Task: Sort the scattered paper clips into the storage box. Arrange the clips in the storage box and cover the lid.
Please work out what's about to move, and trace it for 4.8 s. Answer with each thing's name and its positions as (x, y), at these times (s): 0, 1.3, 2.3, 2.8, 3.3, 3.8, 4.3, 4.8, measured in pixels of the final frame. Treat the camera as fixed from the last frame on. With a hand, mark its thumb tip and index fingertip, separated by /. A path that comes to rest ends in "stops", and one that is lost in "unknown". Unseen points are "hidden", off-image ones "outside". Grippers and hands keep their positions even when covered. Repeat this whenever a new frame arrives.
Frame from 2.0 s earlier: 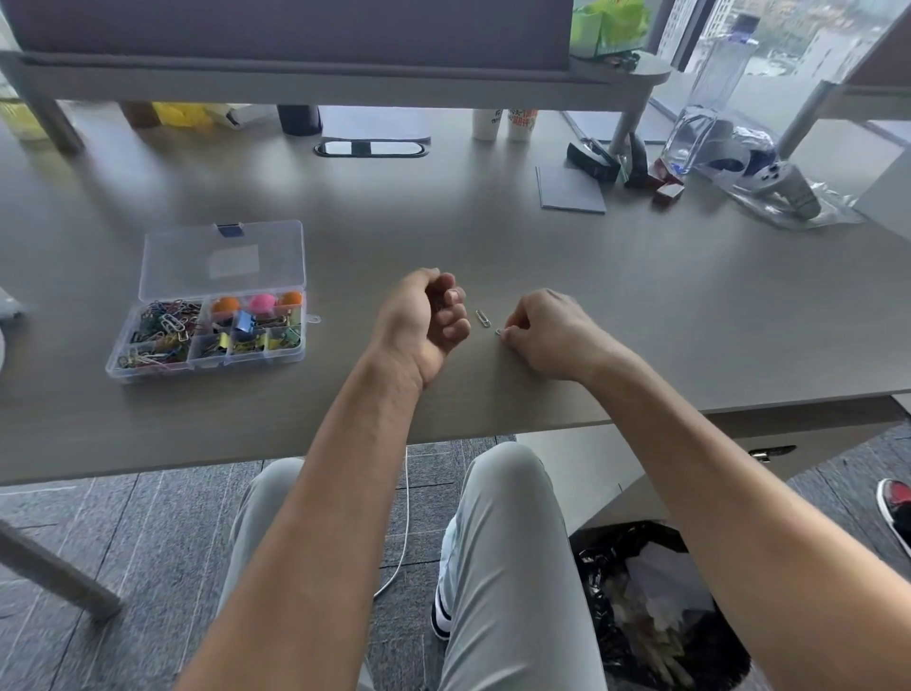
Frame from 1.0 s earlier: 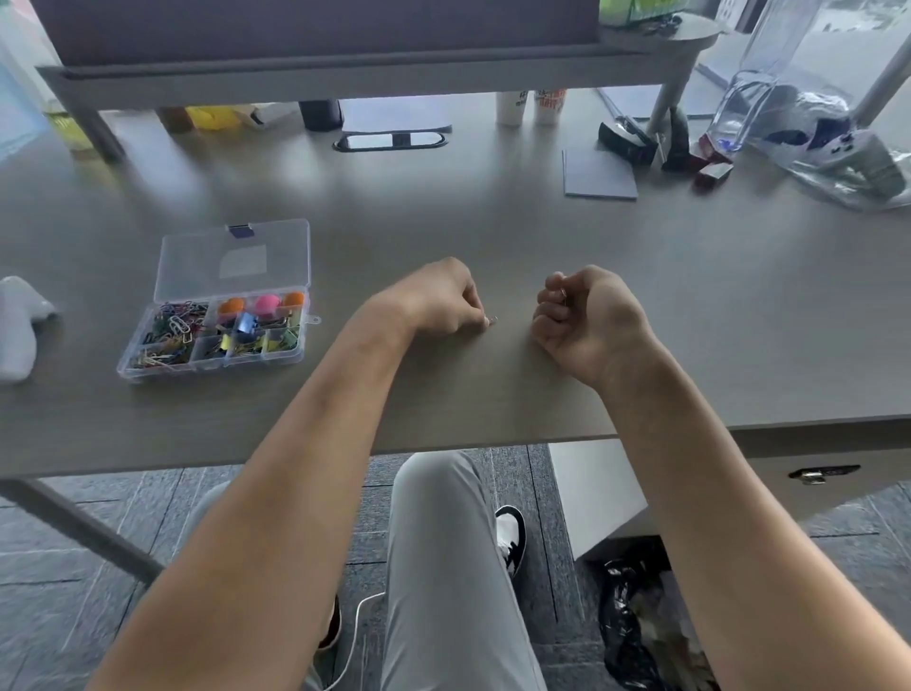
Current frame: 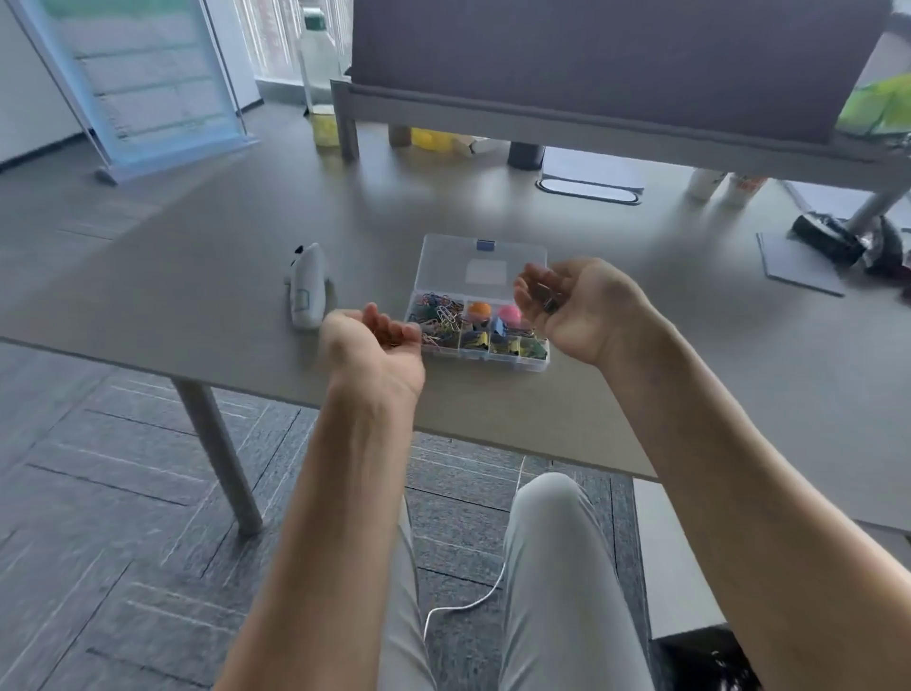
clear plastic storage box with hinged lid: (481, 313) (481, 313) (481, 313) (513, 317) (633, 338) (650, 337) stops
small bunch of paper clips: (551, 301) (506, 285) hidden hidden hidden hidden hidden hidden
left hand: (373, 323)/(374, 311) (368, 243)/(420, 245) (464, 350)/(392, 298) (493, 355)/(438, 307) (614, 375)/(561, 327) (613, 373)/(564, 317) (614, 383)/(606, 327) (621, 387)/(620, 336)
right hand: (547, 276)/(520, 275) (503, 245)/(473, 257) (487, 254)/(468, 258) (563, 315)/(570, 307) (677, 347)/(696, 324) (616, 351)/(616, 333) (647, 369)/(635, 347) (648, 366)/(633, 349)

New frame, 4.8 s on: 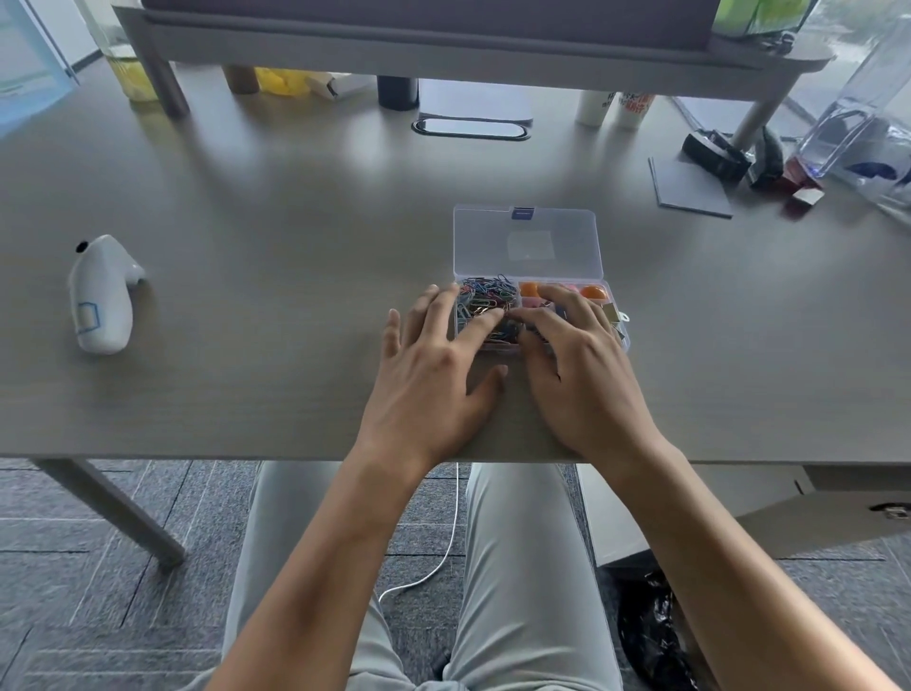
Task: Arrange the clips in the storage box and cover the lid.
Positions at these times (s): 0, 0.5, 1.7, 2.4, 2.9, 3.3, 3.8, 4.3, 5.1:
left hand: (502, 362)/(497, 302) (500, 361)/(488, 304) (473, 359)/(470, 310) (473, 351)/(459, 288) (476, 337)/(464, 290) (478, 320)/(469, 274) (478, 316)/(472, 278) (482, 309)/(473, 278) (494, 230)/(455, 224)
right hand: (530, 333)/(515, 314) (534, 345)/(511, 322) (523, 359)/(495, 326) (526, 334)/(509, 307) (530, 319)/(512, 299) (525, 306)/(508, 280) (523, 306)/(506, 283) (523, 299)/(504, 278) (610, 237)/(624, 217)

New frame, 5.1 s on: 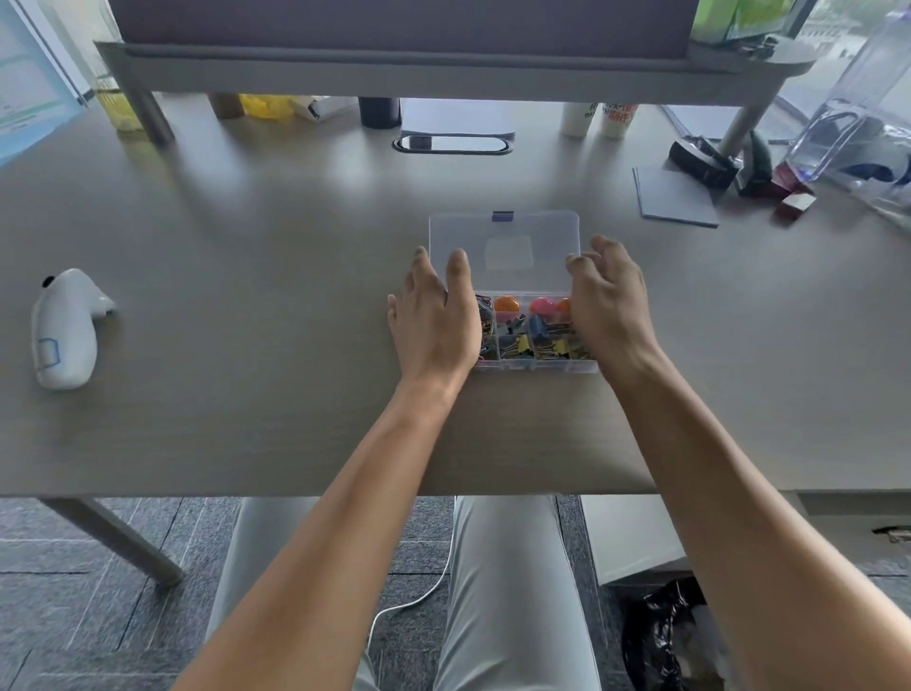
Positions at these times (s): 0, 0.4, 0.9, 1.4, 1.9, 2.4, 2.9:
clear plastic storage box with hinged lid: (510, 312) (534, 314) (530, 321) (527, 322) stops
left hand: (454, 254)/(421, 246) (441, 234)/(468, 265) (491, 322)/(478, 292) (495, 332)/(481, 297) (520, 367)/(501, 305) (516, 362)/(500, 306) (510, 357)/(501, 307)
right hand: (578, 255)/(596, 233) (616, 235)/(577, 276) (577, 319)/(570, 297) (572, 329)/(550, 323) (538, 370)/(547, 327) stops

